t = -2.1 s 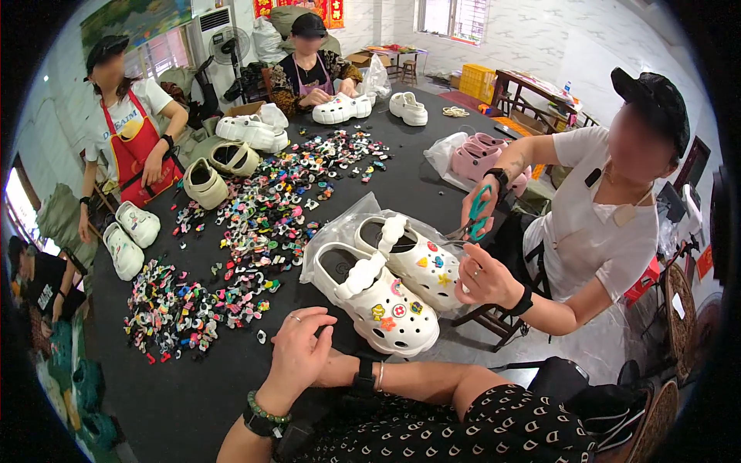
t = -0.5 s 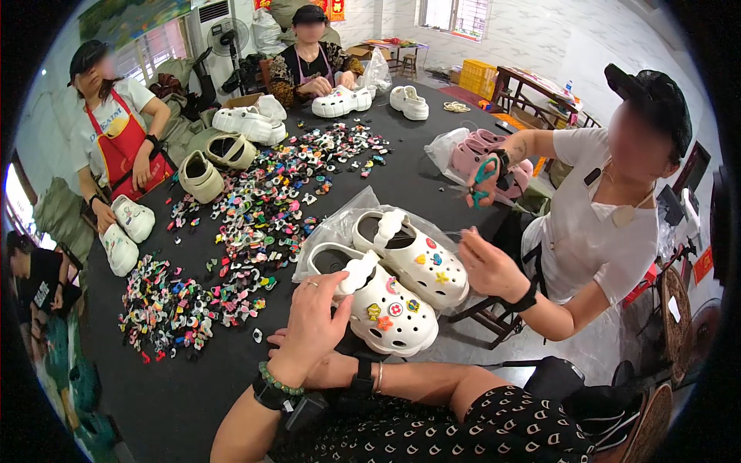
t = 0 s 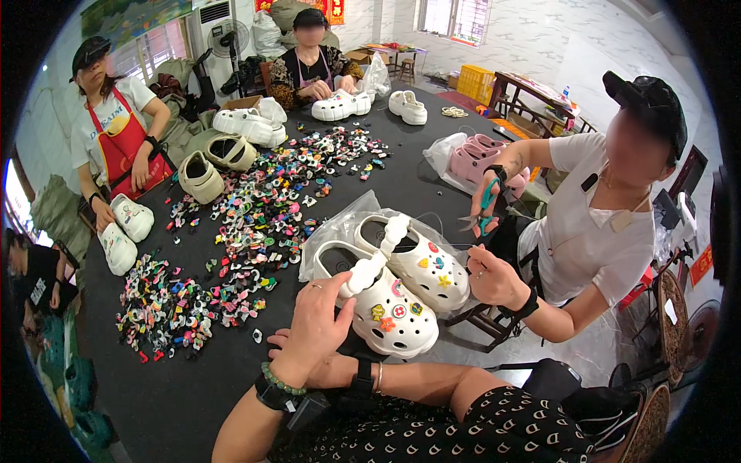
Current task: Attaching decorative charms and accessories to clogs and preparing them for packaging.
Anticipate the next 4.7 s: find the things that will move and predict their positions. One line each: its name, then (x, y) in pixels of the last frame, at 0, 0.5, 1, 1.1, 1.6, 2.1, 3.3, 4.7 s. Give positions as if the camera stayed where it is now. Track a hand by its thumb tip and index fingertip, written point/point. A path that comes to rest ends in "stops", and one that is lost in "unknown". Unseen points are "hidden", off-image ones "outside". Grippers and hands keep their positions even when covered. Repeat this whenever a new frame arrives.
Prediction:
pair of cream clogs with colorful charms: (390, 282) (389, 282) (391, 283) (391, 283) (397, 281) (284, 282) (180, 392) (180, 392)
clear plastic bag: (339, 231) (339, 231) (339, 231) (339, 231) (339, 231) (339, 231) (211, 286) hidden
left hand: (352, 302)/(348, 274) (352, 300)/(347, 272) (383, 257)/(366, 240) (388, 256)/(371, 239) (395, 258)/(386, 246) (219, 266)/(224, 260) (156, 437)/(132, 420) unknown
right hand: (286, 369)/(268, 346) (290, 370)/(272, 351) (297, 379)/(282, 366) (298, 377)/(288, 368) (286, 374)/(268, 363) (300, 358)/(284, 349) (297, 278)/(262, 272) (290, 363)/(280, 343)

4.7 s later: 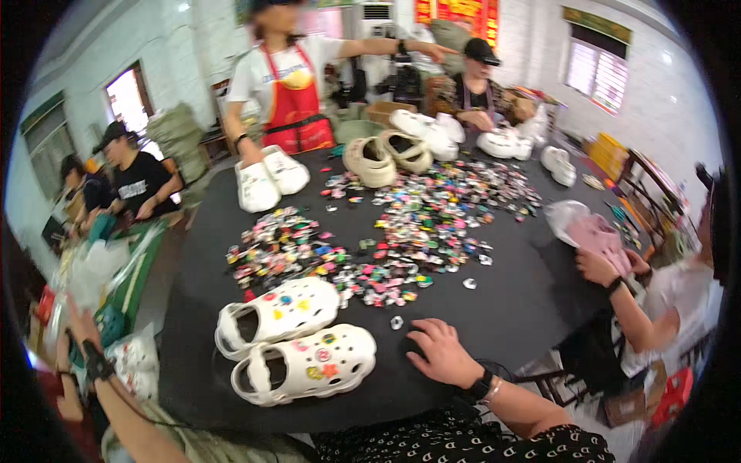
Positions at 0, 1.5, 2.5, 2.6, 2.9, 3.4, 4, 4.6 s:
clear plastic bag: (90, 275) (137, 319) (137, 319) (137, 319) (137, 319) hidden hidden hidden
left hand: (80, 303)/(72, 290) (286, 359)/(265, 341) (284, 329)/(269, 317) (284, 328)/(270, 317) (287, 328)/(274, 318) (287, 329)/(272, 320) (289, 329)/(276, 322) (277, 331)/(259, 320)
right hand: (413, 356)/(414, 335) (419, 356)/(418, 335) (400, 326)/(397, 302) (398, 325)/(394, 302) (391, 326)/(389, 316) (402, 333)/(405, 319) (411, 327)/(410, 323) (407, 326)/(402, 322)

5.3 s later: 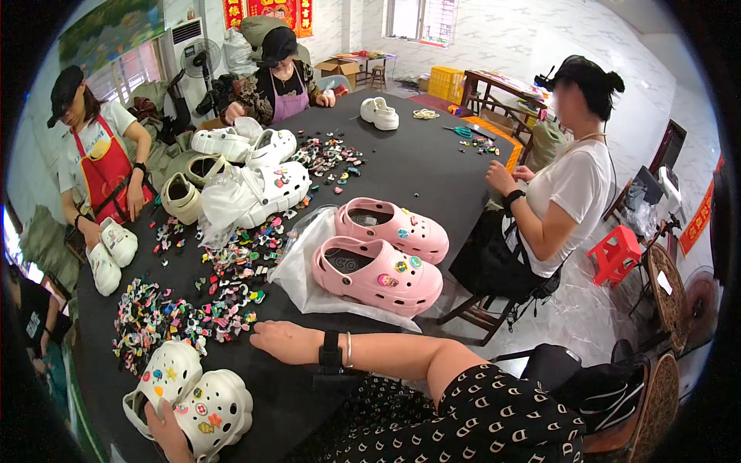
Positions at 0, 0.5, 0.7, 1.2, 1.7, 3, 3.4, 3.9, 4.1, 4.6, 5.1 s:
small white and blue charm: hidden (251, 344) (231, 352) (214, 372) hidden hidden hidden hidden hidden hidden hidden
left hand: (169, 404)/(153, 401) (173, 399)/(167, 403) (175, 402)/(165, 403) (173, 401)/(160, 399) (174, 401)/(165, 400) (211, 419)/(207, 402) (209, 418)/(206, 402) (208, 432)/(199, 406) (206, 430)/(193, 402) stops
right hand: (268, 348)/(263, 344) (257, 346)/(247, 341) (238, 352)/(230, 347) (222, 370)/(213, 365) (238, 321)/(233, 316) (230, 418)/(201, 395) (237, 426)/(208, 408) (220, 425)/(207, 415) (223, 427)/(209, 415) (213, 422)/(209, 415) (206, 416)/(208, 410)

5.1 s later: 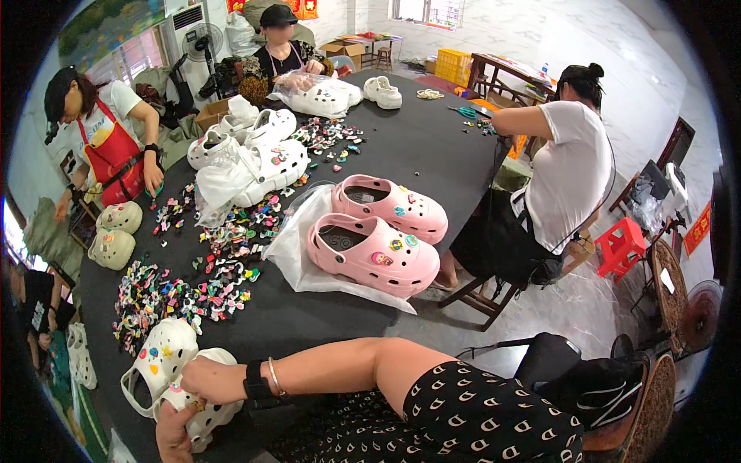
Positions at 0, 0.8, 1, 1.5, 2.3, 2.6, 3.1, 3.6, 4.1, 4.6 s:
pair of cream clogs with colorful charms: (181, 376) (170, 376) (176, 368) (180, 376) (168, 388) (166, 390) (168, 390) (167, 391) (166, 389) (175, 390)
orange flower charm: hidden hidden hidden hidden (212, 396) (209, 390) (228, 309) hidden hidden hidden
left hand: (196, 408)/(188, 381) (180, 410)/(174, 417) (184, 400)/(179, 409) (188, 415)/(188, 406) (207, 403)/(203, 382) (205, 403)/(202, 381) (207, 403)/(198, 383) (206, 408)/(194, 418) (176, 397)/(156, 391) (192, 388)/(169, 377)
right hand: (201, 394)/(203, 388) (200, 403)/(195, 395) (204, 397)/(204, 390) (211, 406)/(201, 392) (212, 395)/(212, 390) (208, 389)/(211, 381) (231, 311)/(223, 297) (226, 364)/(215, 349) (240, 333)/(228, 319) (255, 320)/(246, 306)

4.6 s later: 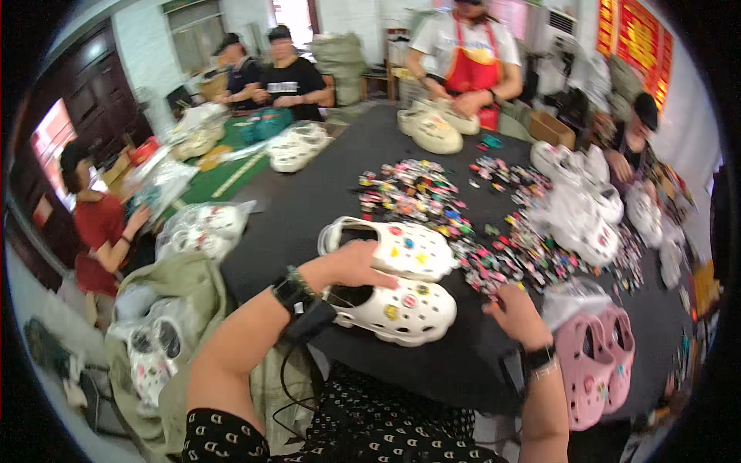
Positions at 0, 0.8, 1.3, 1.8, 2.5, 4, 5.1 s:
pair of cream clogs with colorful charms: (389, 279) (341, 234) (273, 154) (242, 175) stops
pair of white clogs with red bow charms: (206, 231) (206, 231) (206, 231) (198, 231) (205, 225) (379, 274) (379, 274)
clear plastic bag with barcode: (205, 229) (205, 229) (205, 229) (195, 230) (197, 227) (371, 281) (371, 281)
left hand: (390, 288)/(376, 256) (327, 233)/(322, 227) (275, 155)/(268, 155) (247, 215)/(246, 213) (218, 231)/(219, 229) (159, 300)/(136, 288) (182, 329)/(170, 317)
right hand: (485, 312)/(493, 297) (483, 345)/(486, 324) unknown

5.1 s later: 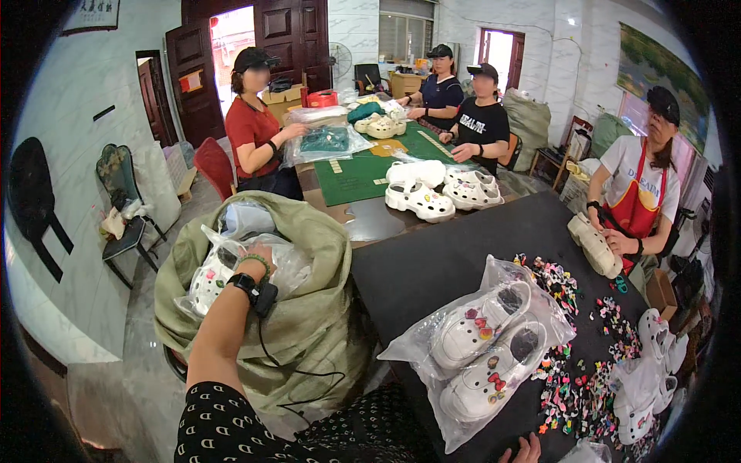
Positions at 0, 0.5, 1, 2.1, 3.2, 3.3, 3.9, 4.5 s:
pair of white clogs with red bow charms: (487, 351) (487, 351) (487, 351) (487, 351) (508, 373) (506, 368) (515, 376) (508, 370)
clear plastic bag with barcode: (480, 352) (480, 352) (480, 352) (492, 383) (506, 387) (511, 392) (582, 434) (572, 436)
left hand: (273, 268)/(268, 251) (356, 236)/(360, 224) (451, 316)/(443, 277) (481, 297)/(488, 280) (493, 332)/(498, 327) (492, 327)/(497, 322) (478, 349)/(485, 335) (452, 346)/(462, 341)
right hand: (513, 450)/(526, 438) (512, 451)/(525, 440) (504, 456)/(520, 442) (468, 454)/(534, 432) (536, 455)/(540, 448) (542, 458)/(547, 451) outside outside/(612, 462)

